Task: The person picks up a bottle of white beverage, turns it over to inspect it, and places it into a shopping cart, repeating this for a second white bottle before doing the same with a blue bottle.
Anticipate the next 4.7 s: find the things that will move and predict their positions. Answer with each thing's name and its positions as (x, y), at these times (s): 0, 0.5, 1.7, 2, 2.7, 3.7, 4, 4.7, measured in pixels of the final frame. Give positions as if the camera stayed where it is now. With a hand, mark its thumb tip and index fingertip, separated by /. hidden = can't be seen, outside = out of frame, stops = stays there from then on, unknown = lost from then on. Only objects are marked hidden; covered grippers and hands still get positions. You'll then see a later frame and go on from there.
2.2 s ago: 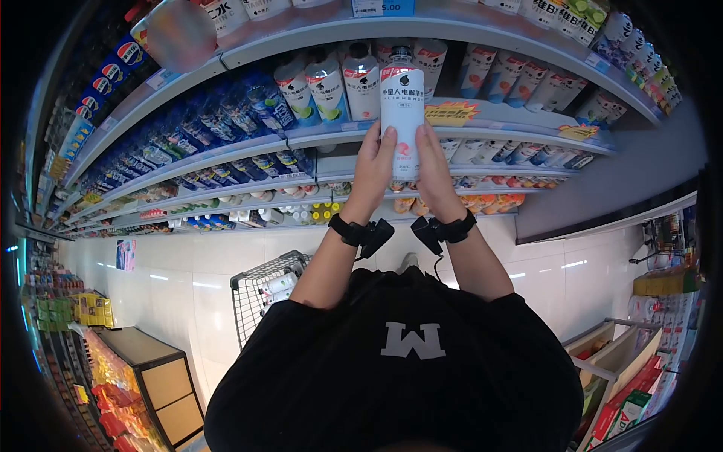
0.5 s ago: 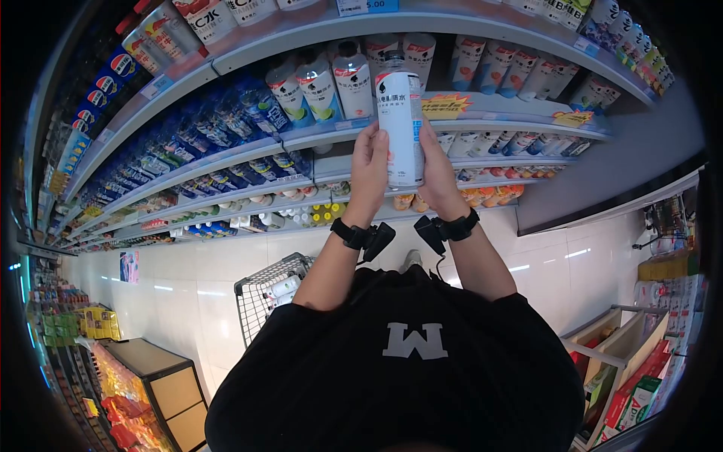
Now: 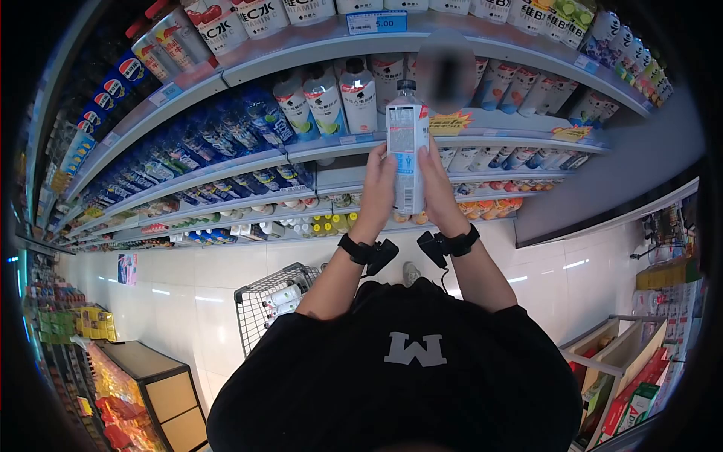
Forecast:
white drink bottle with black cap: (407, 149) (386, 142) (229, 335) (255, 317) (279, 304) stops
left hand: (394, 155)/(391, 143) (373, 150)/(367, 138) (226, 347)/(221, 342) (255, 323)/(252, 326) (273, 311)/(275, 315) (275, 322)/(272, 323) (290, 337)/(291, 337) (298, 299)/(296, 297)
right hand: (418, 149)/(419, 128) (396, 135)/(396, 109) (221, 336)/(218, 332) (244, 320)/(241, 316) (275, 307)/(272, 302) (275, 305)/(269, 298) (281, 296)/(278, 297) (331, 248)/(327, 241)

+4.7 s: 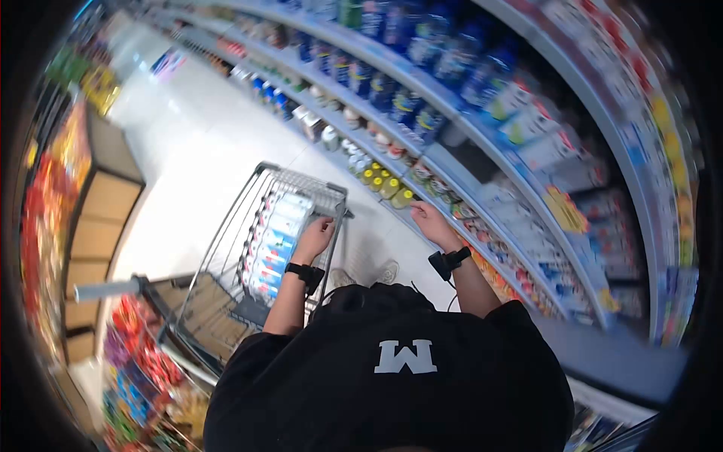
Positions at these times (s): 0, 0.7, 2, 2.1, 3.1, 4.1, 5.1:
white drink bottle with black cap: (548, 150) (548, 150) (569, 168) (573, 176) (535, 180) stops
left hand: (333, 225)/(330, 220) (528, 180)/(533, 163) (570, 181)/(589, 149) (563, 200)/(587, 156) (543, 184)/(539, 175) (543, 193)/(539, 174) (547, 194)/(546, 174)
right hand: (411, 213)/(411, 204) (542, 210)/(542, 199) (570, 182)/(601, 174) (578, 192)/(608, 187) (564, 204)/(554, 185) (561, 199)/(561, 186) (564, 202)/(567, 188)

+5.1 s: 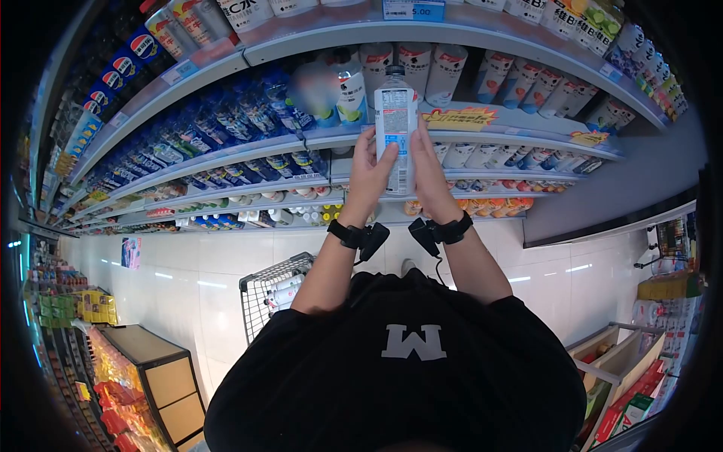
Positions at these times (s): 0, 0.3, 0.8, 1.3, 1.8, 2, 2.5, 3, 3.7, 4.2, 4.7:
white drink bottle with black cap: (396, 130) (417, 131) (379, 133) (213, 277) (197, 332) (211, 318) (224, 307) (222, 306) (223, 296) stops
left hand: (391, 144)/(384, 124) (392, 143)/(383, 127) (363, 153)/(352, 132) (244, 261)/(230, 252) (239, 305)/(237, 303) (254, 297)/(254, 295) (271, 290)/(273, 290) (259, 288)/(262, 298) (261, 279)/(266, 292) (262, 280)/(268, 292) (253, 290)/(254, 294)
right hand: (409, 134)/(414, 112) (410, 134)/(409, 114) (383, 142)/(386, 114) (239, 253)/(233, 226) (236, 302)/(232, 292) (258, 291)/(256, 283) (273, 287)/(271, 279) (274, 287)/(268, 280) (281, 279)/(287, 281) (284, 277)/(290, 278) (282, 282)/(284, 281)

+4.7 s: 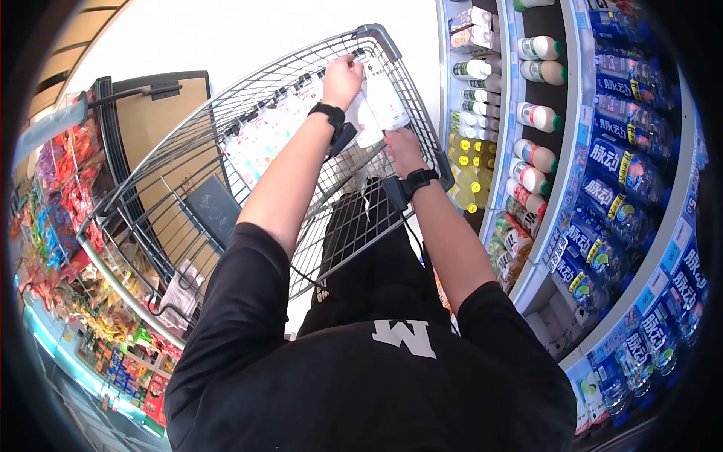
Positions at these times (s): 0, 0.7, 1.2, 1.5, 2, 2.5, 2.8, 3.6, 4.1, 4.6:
white drink bottle with black cap: (384, 97) (395, 47) stops
wire shopping cart: (277, 172) (277, 172) (240, 225) (235, 233) (187, 258) (164, 425) outside stops
left hand: (362, 60)/(352, 58) (324, 152)/(319, 149) (174, 335)/(148, 339) (172, 328)/(151, 327) (155, 316)/(127, 304) (139, 293)/(110, 286) (132, 220)/(125, 194) (508, 355)/(516, 344) (570, 445)/(579, 442) (552, 441)/(575, 442)
right hand: (386, 127)/(385, 123) (388, 142)/(382, 142) (440, 170)/(443, 147) (441, 168)/(444, 144) (452, 129)/(453, 107) (456, 136)/(462, 111) (473, 205)/(470, 199) (491, 383)/(498, 375) (565, 435)/(571, 435) (554, 423)/(568, 424)

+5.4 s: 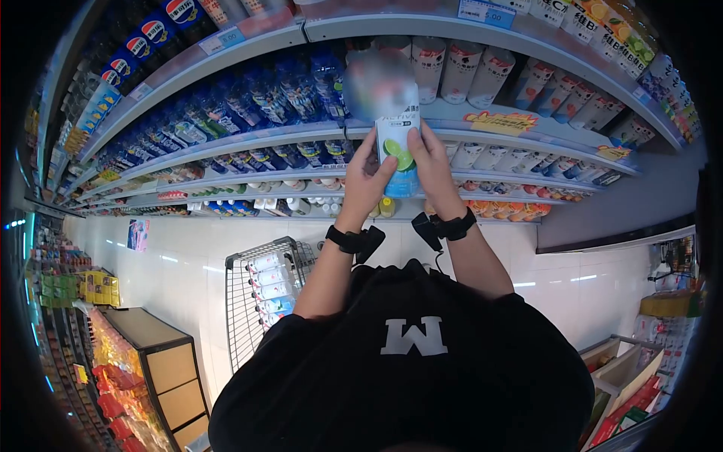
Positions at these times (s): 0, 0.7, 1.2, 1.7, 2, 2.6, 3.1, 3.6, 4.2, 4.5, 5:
blue and white lime drink bottle: (398, 138) (388, 126) (380, 119) (384, 128) (379, 142) (395, 150) (402, 151) (402, 157) (416, 158) (418, 157) (413, 162)
left hand: (397, 156)/(379, 125) (373, 141)/(370, 125) (377, 124)/(372, 116) (341, 134)/(357, 126) (336, 146)/(355, 139) (367, 164)/(384, 156) (378, 167)/(395, 161) (394, 181)/(399, 171) (407, 187)/(415, 173) (404, 186)/(414, 170) (408, 189)/(407, 168)
right hand: (408, 131)/(403, 115) (408, 126)/(392, 121) (398, 115)/(388, 103) (380, 131)/(379, 109) (365, 149)/(370, 129) (403, 171)/(397, 145) (416, 177)/(405, 153) (432, 180)/(428, 156) (433, 191)/(437, 165) (442, 189)/(442, 162) (442, 195)/(438, 169)

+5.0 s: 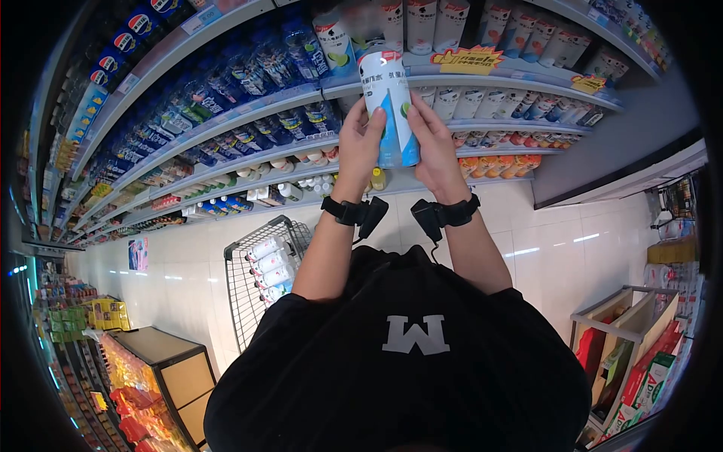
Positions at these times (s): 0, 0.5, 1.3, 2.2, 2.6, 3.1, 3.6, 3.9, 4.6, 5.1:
blue and white lime drink bottle: (390, 107) (382, 102) (222, 160) (266, 349) (284, 341) (292, 338) stops
left hand: (382, 110)/(380, 98) (369, 107)/(372, 94) (214, 170)/(211, 160) (265, 355)/(264, 357) (287, 339)/(291, 347) (298, 332)/(303, 340) (302, 334)/(313, 338) (303, 337)/(308, 330) (300, 341)/(304, 335) (279, 310)/(284, 305)
right hand: (415, 107)/(409, 92) (404, 101)/(397, 89) (221, 156)/(221, 145) (261, 353)/(256, 345) (282, 340)/(280, 334) (289, 343)/(291, 338) (296, 343)/(295, 334) (297, 344)/(292, 334) (282, 309)/(282, 305) (301, 212)/(301, 207)

